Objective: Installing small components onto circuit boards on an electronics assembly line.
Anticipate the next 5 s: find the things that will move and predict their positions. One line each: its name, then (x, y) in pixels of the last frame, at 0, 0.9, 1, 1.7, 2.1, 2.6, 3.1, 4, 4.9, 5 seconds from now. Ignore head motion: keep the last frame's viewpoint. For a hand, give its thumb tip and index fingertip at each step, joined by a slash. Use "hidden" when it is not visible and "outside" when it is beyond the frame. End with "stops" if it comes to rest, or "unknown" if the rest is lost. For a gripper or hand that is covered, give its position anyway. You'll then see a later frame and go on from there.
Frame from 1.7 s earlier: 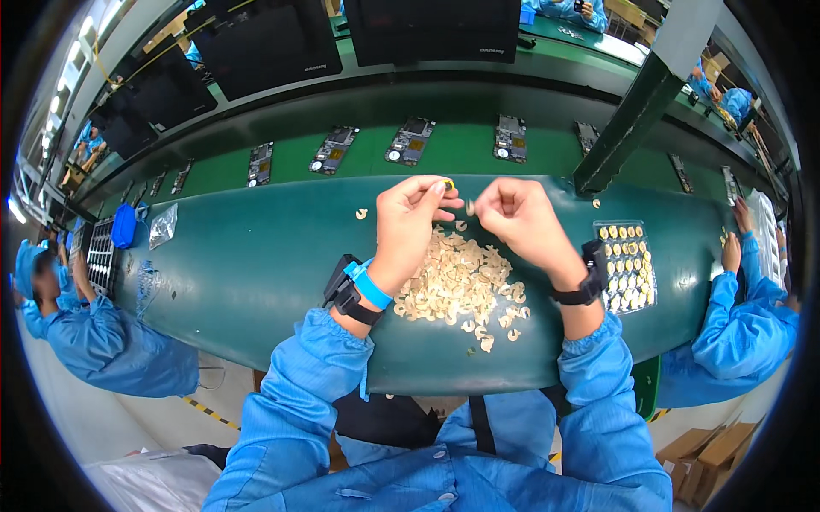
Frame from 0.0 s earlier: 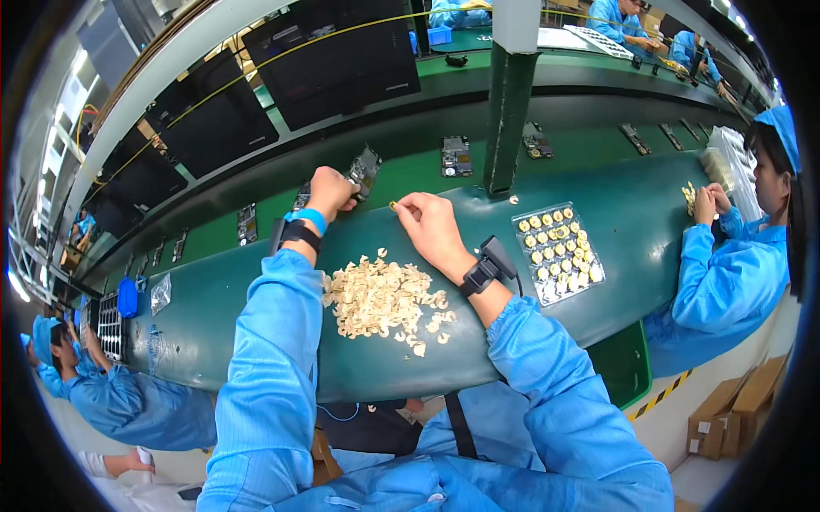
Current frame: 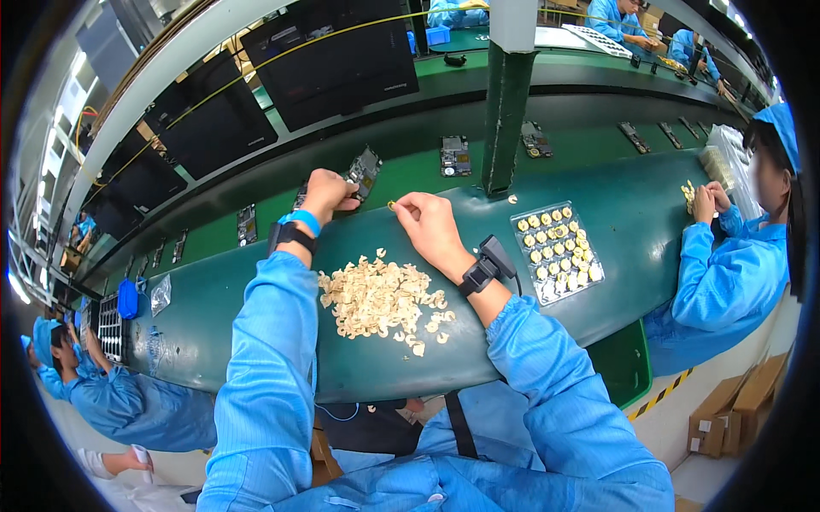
black circuit board: (363, 173) (377, 208) (377, 209) (367, 222) (368, 222) (367, 219) (368, 218) (366, 204) (361, 191) (363, 191)
yellow-rimmed coin cell: (392, 205) (373, 227) (372, 227) (368, 230) (368, 230) (366, 227) (366, 228) (360, 229) stops
left hand: (358, 183)/(352, 188) (362, 227)/(377, 215) (361, 227)/(377, 214) (356, 230)/(373, 214) (359, 230)/(372, 213) (358, 229)/(367, 211) (359, 230)/(369, 213) (357, 229)/(365, 215) (349, 229)/(356, 212) (350, 229)/(356, 212)
right hand: (397, 207)/(400, 207) (379, 229)/(384, 230) (378, 227)/(384, 228) (373, 225)/(381, 227) (374, 226)/(382, 229) (370, 223)/(373, 225) (371, 223)/(375, 221) (374, 230)/(370, 223) (379, 218)/(394, 213) (374, 224)/(396, 212)

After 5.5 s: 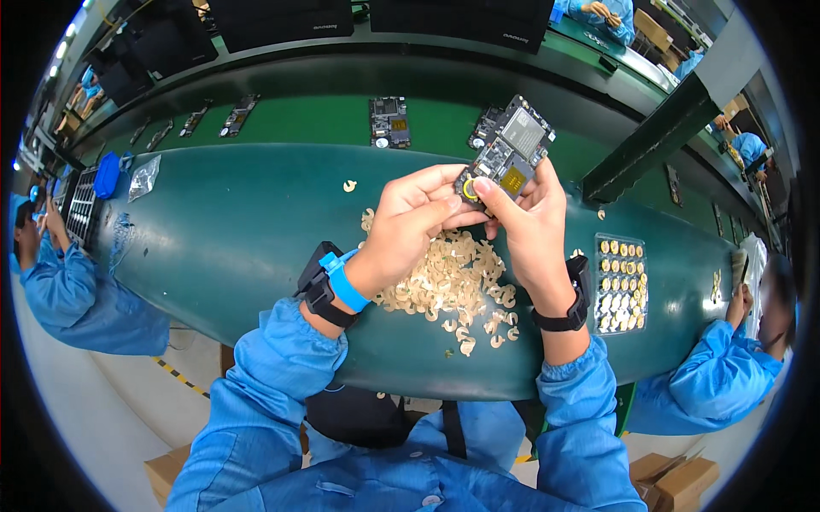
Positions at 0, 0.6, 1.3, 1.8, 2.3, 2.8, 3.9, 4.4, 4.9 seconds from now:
black circuit board: (507, 151) (506, 153) (618, 150) (636, 159) (657, 172) (684, 190) stops
black circuit board: (388, 122) (388, 122) (388, 122) (388, 122) (427, 110) (442, 150) (514, 195) (470, 204) (493, 187)
yellow-rimmed coin cell: hidden hidden hidden hidden hidden hidden (565, 214) (453, 178) (455, 181)
left hand: (460, 193)/(483, 166) (438, 184)/(448, 162) (430, 176)/(444, 164) (410, 167)/(420, 152) (431, 161)/(429, 151) (431, 166)/(433, 143) (439, 187)/(448, 184) (450, 181)/(459, 186) (451, 183)/(459, 190)
right hand: (479, 180)/(501, 150) (501, 194)/(507, 181) (638, 171)/(635, 163) (470, 170)/(476, 150) (454, 124)/(464, 107) (615, 246)/(620, 237) (575, 238)/(567, 207) (473, 189)/(472, 169) (469, 197)/(469, 187)

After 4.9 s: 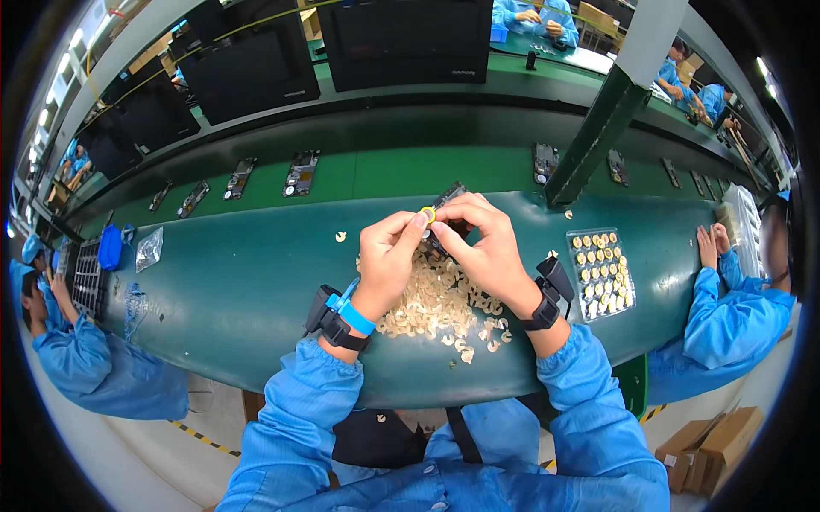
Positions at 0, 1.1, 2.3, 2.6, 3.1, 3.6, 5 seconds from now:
black circuit board: (443, 212) (464, 204) (445, 210) (446, 208) (461, 199) stops
left hand: (423, 217)/(432, 222) (420, 226)/(424, 224) (426, 219)/(433, 220) (426, 220)/(434, 218) (421, 218)/(433, 199) stops

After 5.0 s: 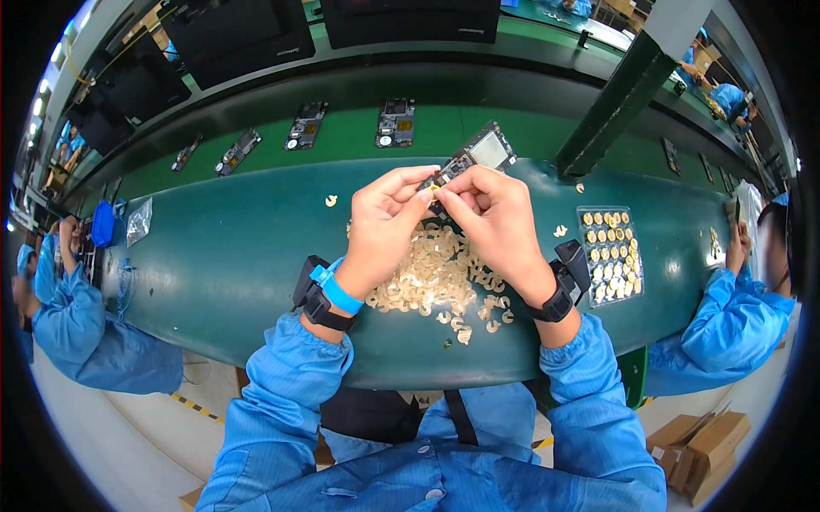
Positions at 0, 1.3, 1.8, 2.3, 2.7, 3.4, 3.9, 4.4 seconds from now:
black circuit board: (471, 161) (456, 151) (456, 150) (456, 151) (457, 149) (455, 147) (468, 156) (462, 157)
left hand: (431, 192)/(437, 166) (418, 182)/(421, 155) (420, 181)/(421, 155) (423, 179)/(424, 153) (419, 180)/(422, 155) (418, 179)/(417, 155) (428, 186)/(429, 163) (428, 191)/(431, 168)
right hand: (447, 194)/(453, 194) (443, 200)/(440, 183) (446, 196)/(441, 184) (447, 191)/(442, 180) (446, 195)/(441, 181) (453, 183)/(476, 176) (444, 182)/(488, 165) (442, 188)/(479, 166)

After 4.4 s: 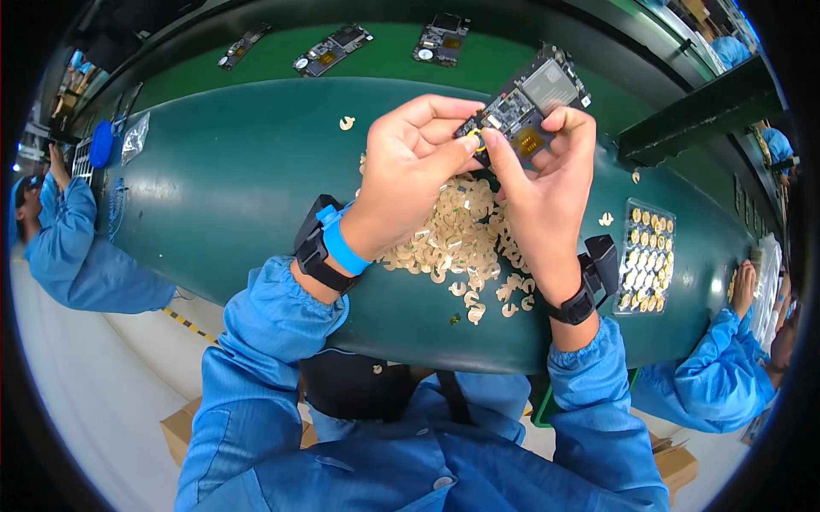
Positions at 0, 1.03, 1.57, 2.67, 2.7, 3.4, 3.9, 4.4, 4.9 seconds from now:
black circuit board: (527, 106) (519, 118) (520, 113) (575, 69) (567, 68) (647, 100) stops
black circuit board: (441, 40) (441, 40) (441, 40) (441, 40) (441, 40) (491, 68) (496, 91) (500, 90) (501, 84)
yellow-rimmed coin cell: (475, 141) (478, 151) (478, 142) hidden hidden (630, 113) stops
yellow-rimmed coin cell: hidden hidden hidden hidden hidden hidden (658, 245) (660, 231) (608, 204)
left hand: (473, 137)/(482, 109) (459, 143)/(478, 115) (471, 136)/(477, 108) (468, 131)/(479, 122) (465, 130)/(476, 122) (465, 118)/(478, 112) (452, 113)/(463, 90) (444, 125)/(455, 127) (447, 134)/(451, 136)
right hand: (491, 137)/(543, 122) (527, 135)/(539, 127) (514, 134)/(539, 121) (565, 75)/(576, 62) (557, 71)/(569, 58) (482, 107)/(510, 83) (659, 251)/(665, 245) (658, 239)/(657, 234) (479, 145)/(479, 141)

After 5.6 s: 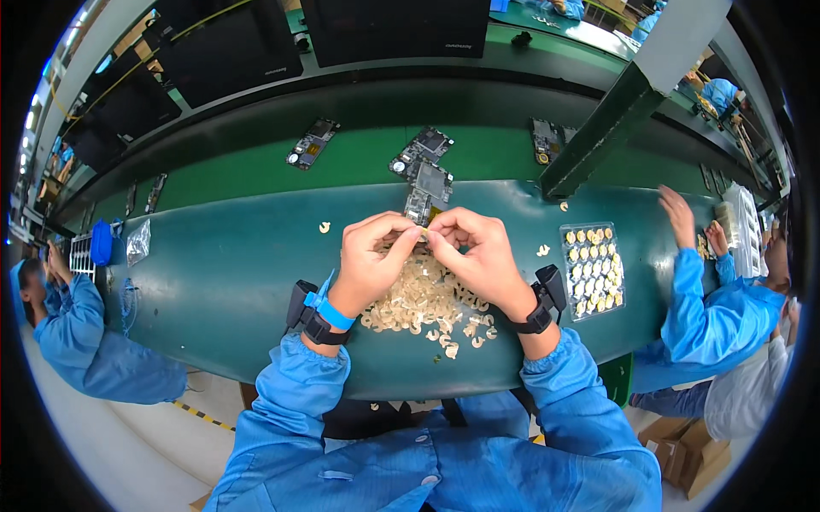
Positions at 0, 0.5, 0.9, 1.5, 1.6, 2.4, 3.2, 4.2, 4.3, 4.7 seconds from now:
black circuit board: (428, 195) (420, 205) (424, 206) (397, 193) (402, 194) (421, 200) (435, 194) (447, 181) stops
yellow-rimmed coin cell: (424, 233) (420, 230) (415, 230) (396, 212) (403, 215) (419, 225) (432, 227) (421, 228) stops
left hand: (416, 232)/(417, 231) (412, 228)/(419, 232) (403, 221)/(413, 230) (383, 207)/(396, 210) (389, 210)/(402, 213) (417, 233)/(425, 229) (419, 239)/(426, 225) (414, 230)/(420, 197) stops

